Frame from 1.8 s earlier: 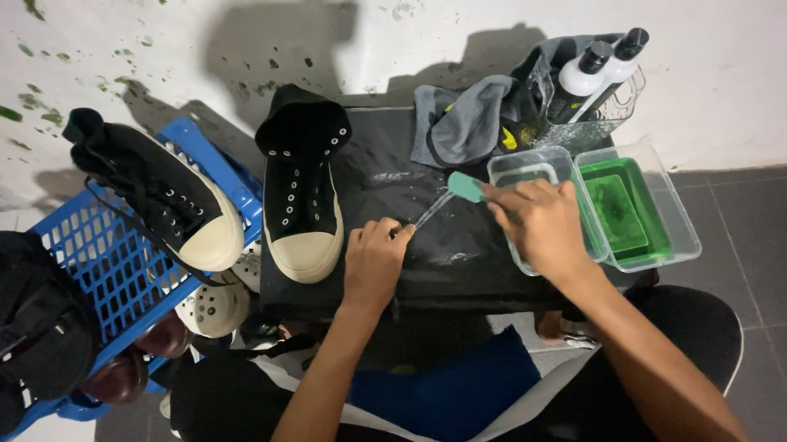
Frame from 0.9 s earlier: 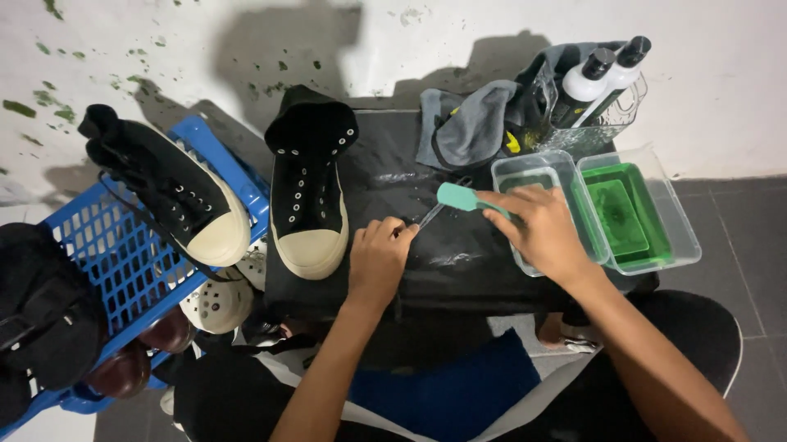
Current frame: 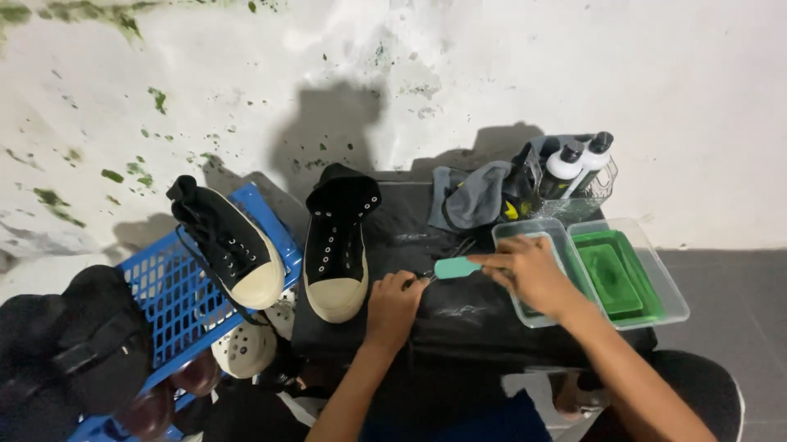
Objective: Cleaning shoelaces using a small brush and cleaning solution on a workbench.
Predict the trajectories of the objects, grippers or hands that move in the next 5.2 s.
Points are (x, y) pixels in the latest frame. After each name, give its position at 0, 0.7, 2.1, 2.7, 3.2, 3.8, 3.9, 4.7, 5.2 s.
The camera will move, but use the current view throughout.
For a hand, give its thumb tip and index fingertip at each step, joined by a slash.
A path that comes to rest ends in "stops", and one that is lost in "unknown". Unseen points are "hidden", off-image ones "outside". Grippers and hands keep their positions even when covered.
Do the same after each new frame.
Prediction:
small mint-green brush: (472, 265) (475, 249) (459, 269) (472, 259) (480, 254) (463, 264) (456, 269) (466, 272) (459, 269)
left hand: (420, 283)/(421, 289) (405, 289)/(414, 287) (408, 293)/(416, 290) (411, 290)/(418, 290) stops
right hand: (489, 268)/(472, 263) (492, 261)/(480, 256) (476, 268)/(474, 282) (489, 270)/(483, 269) (497, 267)/(482, 256) (482, 273)/(463, 262) (479, 273)/(464, 267) (480, 268)/(500, 292) (471, 275)/(465, 273)

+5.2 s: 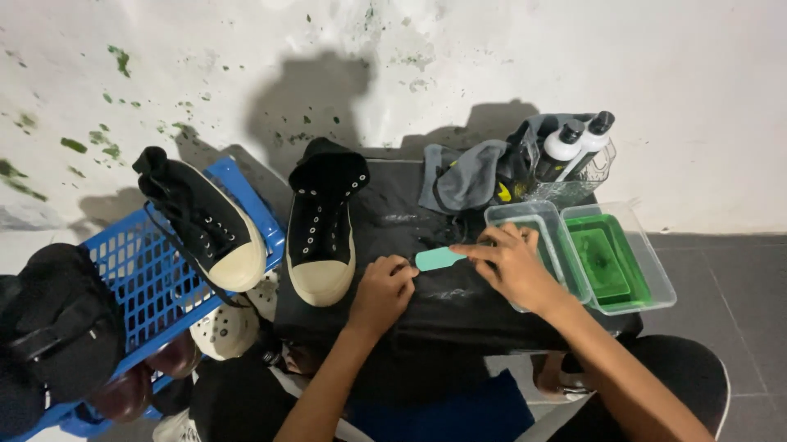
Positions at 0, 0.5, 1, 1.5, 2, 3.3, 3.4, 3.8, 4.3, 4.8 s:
small mint-green brush: (455, 254) (453, 248) (471, 239) (489, 236) (477, 236) (468, 237) (454, 248) (451, 247) (518, 219) (540, 220)
black shoelace: (413, 264) (414, 263) (425, 263) (431, 259) (426, 260) (423, 261) (417, 266) (418, 265) (438, 251) (440, 251)
left hand: (408, 275)/(413, 279) (408, 274)/(412, 275) (408, 270)/(400, 284) (406, 275)/(401, 283) (408, 275)/(399, 288) (408, 277)/(400, 289) (407, 276)/(401, 289) (406, 279)/(401, 288) (408, 278)/(409, 277) (407, 279)/(411, 275)
right hand: (467, 261)/(461, 258) (474, 253)/(457, 247) (490, 242)/(473, 238) (511, 240)/(496, 235) (496, 244)/(480, 238) (483, 246)/(478, 243) (467, 255)/(457, 252) (466, 257)/(463, 260) (536, 223)/(524, 211) (559, 226)/(546, 212)

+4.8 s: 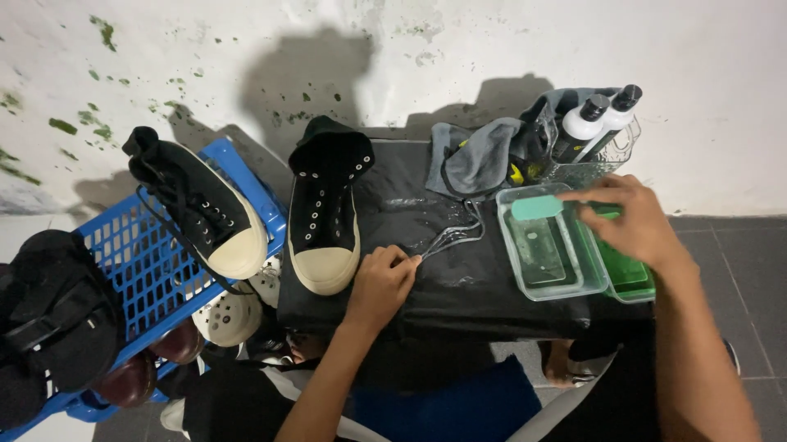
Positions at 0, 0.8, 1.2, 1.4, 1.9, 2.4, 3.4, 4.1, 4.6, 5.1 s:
small mint-green brush: (556, 204) (492, 217) (487, 219) (471, 235) (485, 223) (491, 217) (465, 240) (487, 224) stops
black shoelace: (449, 237) (443, 242) (441, 242) (427, 253) (434, 245) (438, 243) (420, 259) (429, 249) stops
left hand: (414, 267)/(418, 262) (415, 265)/(408, 276) (416, 265)/(408, 276) (416, 264)/(408, 277) (416, 263)/(406, 278) (417, 265)/(407, 277) (416, 267)/(408, 270) stops
right hand: (576, 211)/(562, 196) (513, 231)/(497, 217) (512, 234)/(491, 219) (492, 249)/(470, 232) (503, 236)/(495, 226) (510, 232)/(494, 217) (487, 250)/(468, 240) (499, 234)/(497, 230) (487, 243)/(482, 231) (496, 239)/(482, 230)

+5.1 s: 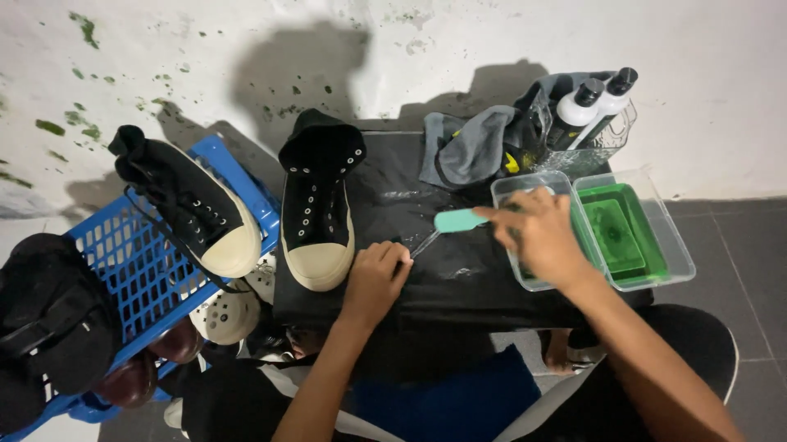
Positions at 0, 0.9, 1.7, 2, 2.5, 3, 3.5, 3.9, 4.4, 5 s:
small mint-green brush: (476, 217) (470, 222) (465, 230) (464, 230) (462, 230) (461, 230) (462, 230) (461, 231) (464, 230) (475, 218)
black shoelace: (425, 243) (423, 246) (417, 249) (422, 243) (424, 245) (420, 243) (417, 246) (410, 254) (420, 251) (425, 242)
left hand: (410, 260)/(405, 264) (410, 261)/(404, 265) (414, 259)/(412, 237) (413, 248)/(419, 225) (418, 248)/(428, 232) (410, 241)/(423, 255) (414, 246)/(416, 239) (388, 255)/(382, 259) (415, 265)/(414, 266) (410, 264)/(410, 264)
right hand: (491, 231)/(477, 222) (483, 234)/(471, 222) (488, 231)/(477, 239) (478, 228)/(473, 235) (479, 233)/(461, 229) (481, 236)/(463, 231) (482, 235)/(463, 230) (485, 236)/(463, 230) (484, 232)/(465, 227) (490, 230)/(477, 220)

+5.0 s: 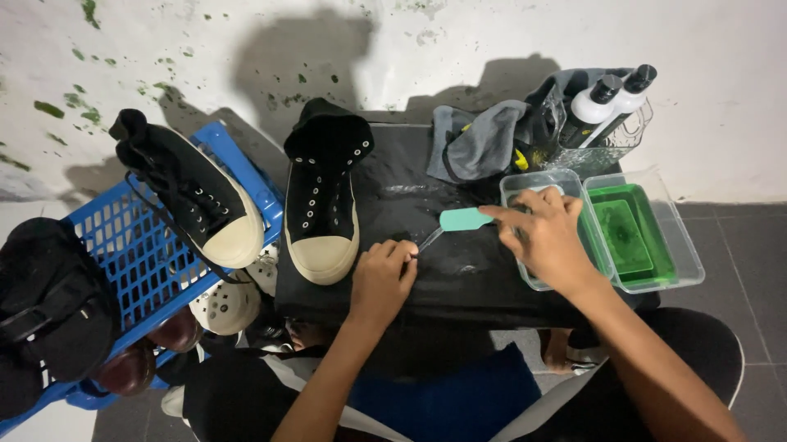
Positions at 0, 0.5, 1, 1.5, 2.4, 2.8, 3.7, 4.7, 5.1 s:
small mint-green brush: (481, 216) (474, 220) (464, 226) (457, 236) (471, 225) (468, 229) (473, 223) (484, 216) (475, 225)
black shoelace: (429, 238) (428, 240) (422, 246) (418, 250) (423, 244) (422, 247) (425, 243) (429, 239) (424, 244)
right hand: (496, 228)/(483, 218) (491, 231)/(477, 218) (485, 233)/(465, 226) (479, 237)/(458, 233) (486, 231)/(476, 224) (484, 233)/(471, 227) (490, 231)/(479, 223) (498, 222)/(491, 214) (492, 232)/(481, 223)

